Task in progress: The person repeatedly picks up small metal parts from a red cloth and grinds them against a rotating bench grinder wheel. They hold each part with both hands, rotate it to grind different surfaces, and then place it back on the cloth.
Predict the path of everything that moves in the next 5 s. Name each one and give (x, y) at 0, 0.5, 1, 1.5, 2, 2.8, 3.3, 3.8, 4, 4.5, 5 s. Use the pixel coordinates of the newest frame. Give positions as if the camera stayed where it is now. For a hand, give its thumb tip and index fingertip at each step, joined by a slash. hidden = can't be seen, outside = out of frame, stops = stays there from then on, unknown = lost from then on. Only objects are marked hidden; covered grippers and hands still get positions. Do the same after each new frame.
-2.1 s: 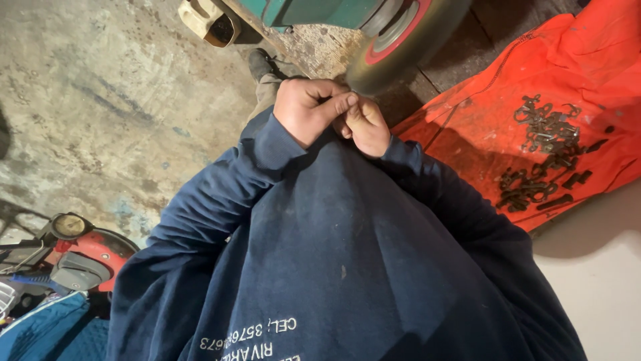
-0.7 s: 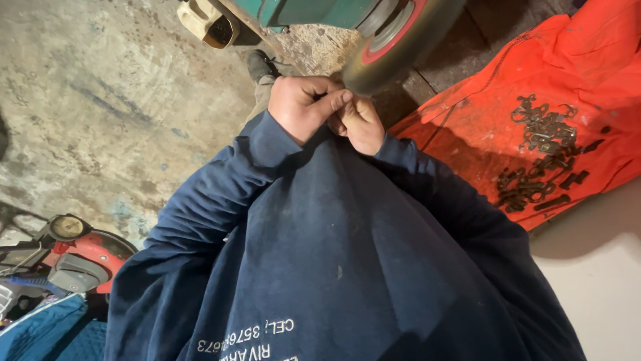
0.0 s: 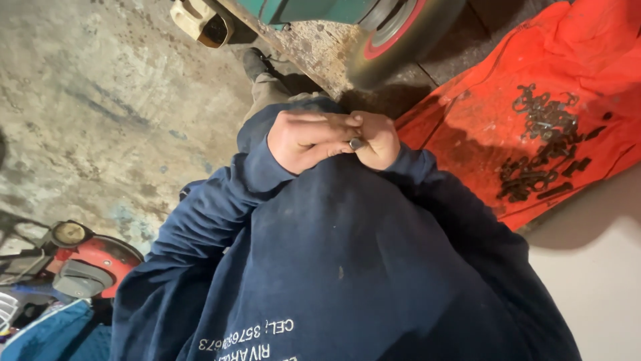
small metal bolt: hidden hidden hidden hidden hidden (404, 186) (369, 153) (364, 138) stops
left hand: (346, 145)/(353, 135) (334, 151)/(336, 138) (338, 155)/(335, 147) (374, 175)/(351, 170) (397, 207)/(381, 203) (401, 189)/(406, 170) (362, 154)/(361, 142) (354, 141)/(353, 132) stops

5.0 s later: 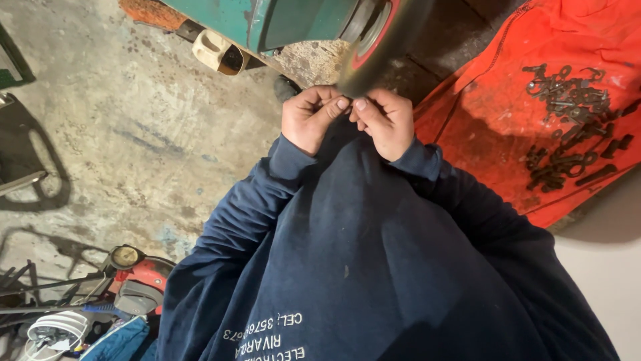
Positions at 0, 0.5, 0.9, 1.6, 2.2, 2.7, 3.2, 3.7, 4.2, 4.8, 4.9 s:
right hand: (358, 102)/(352, 104) (360, 100)/(353, 109) (361, 98)/(352, 109) (362, 95)/(350, 108) (363, 93)/(351, 109) (365, 93)/(351, 108) (364, 90)/(364, 110) (362, 89)/(364, 110) (354, 97)/(339, 109) (353, 95)/(345, 115) (351, 95)/(346, 114)

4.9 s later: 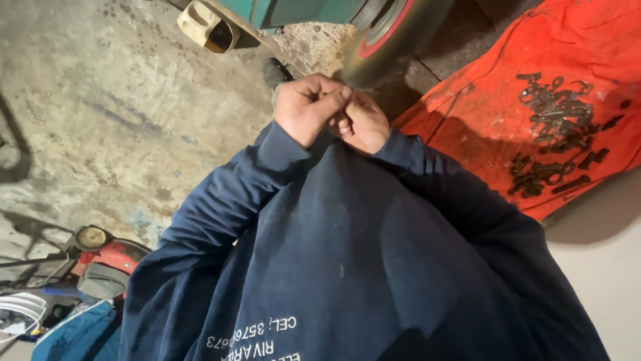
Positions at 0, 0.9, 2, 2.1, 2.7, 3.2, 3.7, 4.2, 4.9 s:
left hand: (345, 91)/(347, 99) (333, 108)/(334, 91) (340, 93)/(340, 96) (342, 93)/(340, 97) (338, 95)/(338, 100) (338, 95)/(340, 101) (339, 96)/(340, 101) (330, 97)/(333, 101) (336, 98)/(337, 103)
right hand: (353, 88)/(345, 108) (354, 104)/(348, 101) (361, 91)/(365, 90) (362, 91)/(366, 91) (359, 94)/(363, 95) (360, 92)/(366, 89) (361, 88)/(367, 87) (352, 91)/(358, 87) (357, 91)/(365, 90)

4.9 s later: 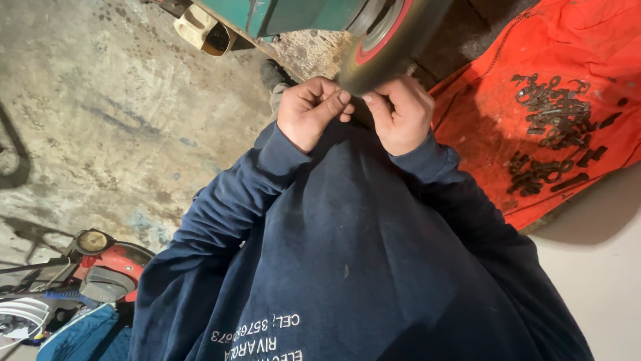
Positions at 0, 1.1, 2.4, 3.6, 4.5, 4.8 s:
right hand: (366, 89)/(374, 88) (368, 99)/(373, 95) (381, 86)/(377, 100) (381, 88)/(375, 96) (370, 91)/(366, 95) (374, 101)/(371, 105)

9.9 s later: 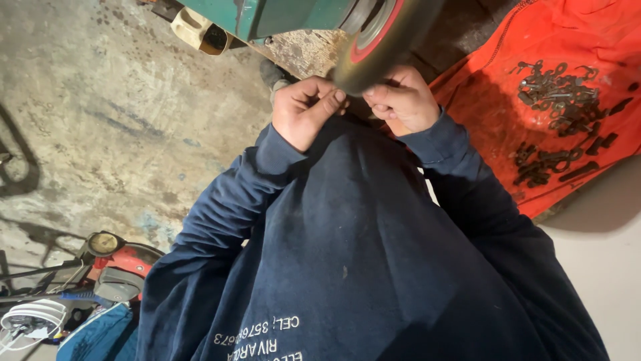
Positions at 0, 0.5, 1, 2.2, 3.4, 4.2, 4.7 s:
small metal bolt: (353, 94) (344, 90) (347, 92) (351, 94) (368, 111) (417, 107) (423, 96)
left hand: (340, 95)/(340, 102) (335, 93)/(335, 96) (341, 99)/(342, 97) (341, 94)/(345, 108) (356, 114)/(359, 124) (408, 112)/(410, 116) (422, 108)/(420, 100)
right hand: (371, 90)/(366, 87) (363, 92)/(357, 88) (368, 91)/(363, 93) (370, 91)/(364, 98) (381, 118)/(381, 107) (472, 132)/(482, 122) (442, 86)/(447, 73)

